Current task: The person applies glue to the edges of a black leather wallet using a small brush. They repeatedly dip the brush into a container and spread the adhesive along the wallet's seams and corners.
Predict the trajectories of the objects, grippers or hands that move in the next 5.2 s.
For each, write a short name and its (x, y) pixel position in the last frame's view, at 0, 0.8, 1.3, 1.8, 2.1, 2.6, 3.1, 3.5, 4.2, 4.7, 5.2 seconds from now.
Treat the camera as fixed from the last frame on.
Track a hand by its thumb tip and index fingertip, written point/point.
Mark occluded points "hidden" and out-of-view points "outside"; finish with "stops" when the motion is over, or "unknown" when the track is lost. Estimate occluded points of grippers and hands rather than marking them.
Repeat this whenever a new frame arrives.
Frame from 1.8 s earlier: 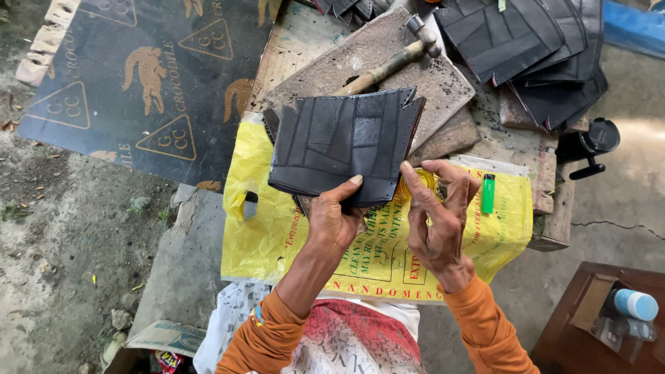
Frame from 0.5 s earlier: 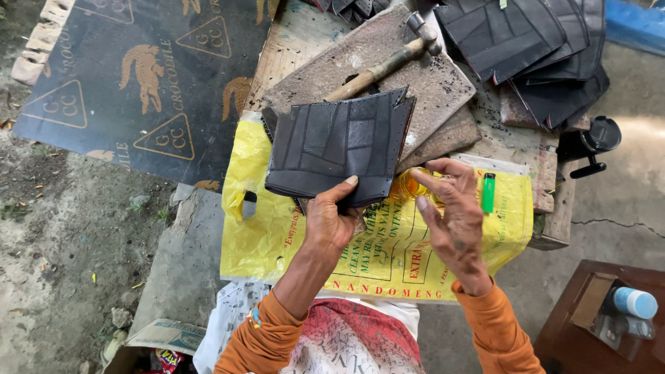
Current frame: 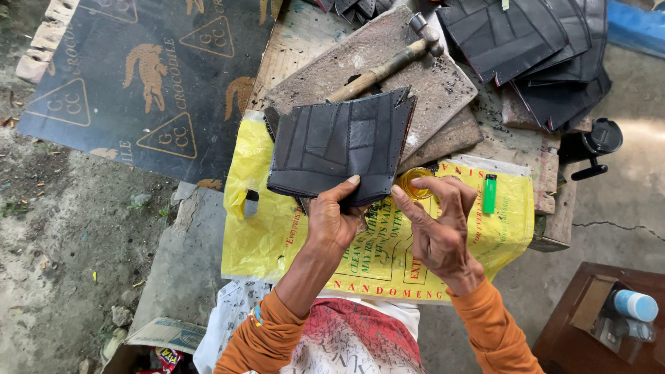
black patchwork leather wallet: (340, 149) (344, 158) (312, 165) (316, 169) (322, 169) (328, 168) (328, 167) (328, 165) (327, 163) (325, 159) (325, 156)
left hand: (354, 179)/(353, 172) (354, 197)/(337, 170) (330, 202)/(317, 183) (336, 205)/(321, 187) (342, 207)/(340, 199) (348, 209)/(343, 202) (346, 209)/(344, 202) (345, 207)/(342, 198) (348, 205)/(345, 196) (347, 200)/(339, 187) (347, 197)/(337, 181)
right hand: (416, 207)/(393, 192) (442, 166)/(447, 129) (440, 206)/(415, 187) (447, 205)/(423, 201) (443, 177)/(436, 158) (439, 174)/(427, 146) (445, 178)/(425, 156) (446, 182)/(417, 166) (440, 181)/(414, 174) (442, 184)/(413, 170) (440, 189)/(404, 189)

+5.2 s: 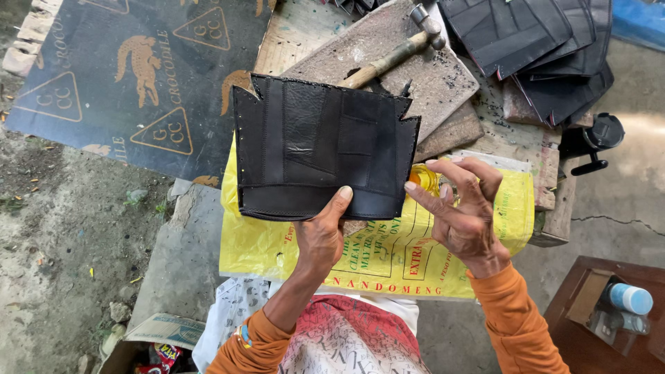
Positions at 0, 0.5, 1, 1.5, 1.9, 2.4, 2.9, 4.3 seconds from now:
black patchwork leather wallet: (323, 149) (323, 148) (321, 131) (321, 134) (329, 136) stops
left hand: (346, 192)/(335, 174) (346, 189)/(333, 169) (347, 172)/(326, 149) (347, 173)/(330, 152) (350, 179)/(335, 157) (351, 179)/(335, 157) (353, 180)/(336, 156) (348, 178)/(329, 155)
right hand: (442, 184)/(405, 184) (443, 194)/(404, 193) (417, 206)/(410, 178) (426, 205)/(405, 203) (439, 190)/(416, 161) (452, 186)/(410, 180) (451, 187)/(414, 177) (433, 196)/(406, 184)

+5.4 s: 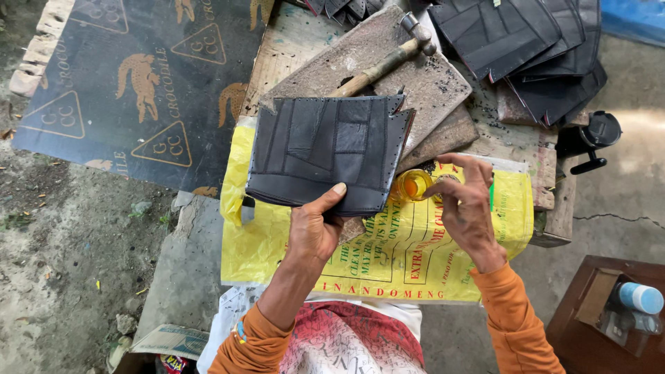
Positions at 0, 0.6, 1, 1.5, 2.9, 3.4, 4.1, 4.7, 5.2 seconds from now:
black patchwork leather wallet: (326, 154) (322, 155) (183, 156) (37, 116) (47, 100) (49, 94) (61, 141) stops
left hand: (339, 189)/(329, 169) (347, 188)/(334, 170) (221, 174)/(231, 162) (99, 118)/(90, 116) (100, 101)/(104, 108) (98, 93)/(103, 96) outside outside (398, 151)/(382, 140)
right hand: (443, 191)/(425, 193) (414, 195)/(419, 141) (433, 182)/(432, 157) (423, 183)/(423, 156) (423, 192)/(420, 168) (427, 191)/(425, 168) (422, 183)/(415, 149) (425, 172)/(428, 132) (389, 127)/(456, 49)

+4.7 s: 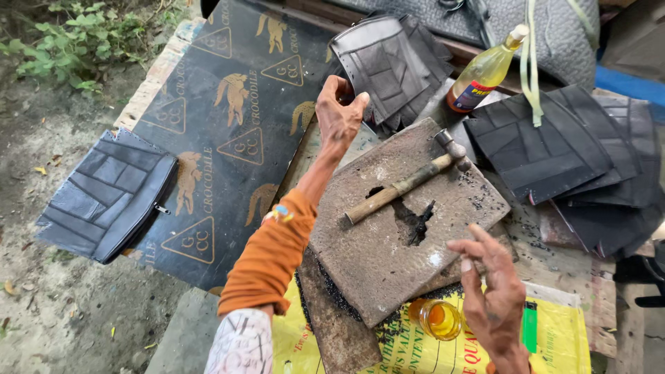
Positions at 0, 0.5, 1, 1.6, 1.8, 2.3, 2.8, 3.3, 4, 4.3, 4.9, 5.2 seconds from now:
black leather wallet with front zipper: (380, 65) (562, 266) (541, 267) (498, 267) (486, 247) (450, 270) (445, 260) (413, 246) (414, 243) (418, 247) (441, 261) (439, 260)
left hand: (365, 95)/(350, 94) (448, 231)/(437, 219) (451, 238)/(441, 222) (446, 286)/(457, 276) (441, 321)/(427, 288) (406, 273)/(416, 264) (422, 291)/(414, 257) (391, 277)/(385, 251) (400, 273)/(391, 248) (400, 272)/(393, 247) (413, 283)/(414, 262) (413, 279)/(413, 261)
right hand: (466, 259)/(475, 225) (448, 208)/(509, 166) (496, 221)/(534, 208) (482, 245)/(532, 211) (508, 265)/(546, 233) (488, 279)/(510, 241) (493, 275)/(507, 242) (496, 318)/(470, 293) (500, 315)/(480, 304) (508, 293)/(499, 294) (493, 272)/(513, 245) (488, 273)/(504, 249)

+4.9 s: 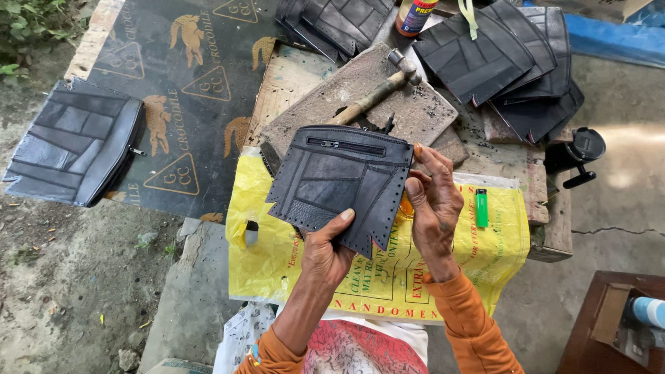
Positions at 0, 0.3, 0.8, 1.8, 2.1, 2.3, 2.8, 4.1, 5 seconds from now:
black leather wallet with front zipper: (341, 187) (340, 187) (338, 183) (332, 174) (325, 172) (325, 171) (334, 177) (344, 189) (311, 165)
left hand: (347, 215)/(347, 195) (347, 212)/(346, 194) (345, 209)/(351, 196) (341, 198)/(349, 186) (336, 195)/(342, 184) (335, 196)/(337, 182) (340, 205)/(347, 192) (347, 216)/(353, 202) (329, 191)/(315, 173)
right hand: (408, 181)/(420, 148) (404, 183)/(413, 155) (394, 190)/(405, 163) (383, 221)/(382, 199) (382, 231)/(380, 211) (384, 238)/(379, 212) (398, 212)/(391, 176) (430, 179)/(423, 148) (393, 249)/(386, 212)

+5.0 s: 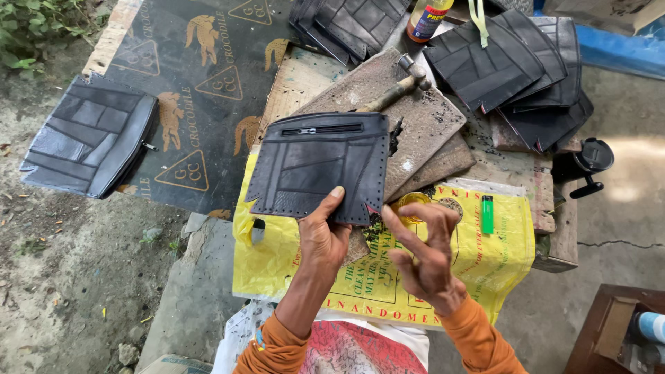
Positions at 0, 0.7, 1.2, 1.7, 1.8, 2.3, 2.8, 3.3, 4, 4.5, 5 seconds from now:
black leather wallet with front zipper: (320, 166) (313, 164) (296, 162) (312, 169) (312, 171) (330, 177) (333, 178) (332, 178) (331, 175) stops
left hand: (337, 192)/(323, 174) (353, 197)/(349, 191) (327, 201)/(309, 177) (336, 208)/(330, 190) (338, 210)/(330, 190) (349, 218)/(340, 194) (351, 220)/(343, 197) (352, 221)/(343, 197) (352, 218)/(345, 196) (352, 215)/(343, 193) (351, 209)/(340, 187)
right hand: (400, 248)/(394, 212) (381, 212)/(412, 177) (444, 224)/(420, 208) (445, 223)/(422, 216) (442, 221)/(420, 218) (432, 192)/(430, 165) (436, 189)/(423, 167) (441, 188)/(425, 165) (444, 194)/(418, 179) (436, 198)/(411, 192) (430, 211)/(404, 215)

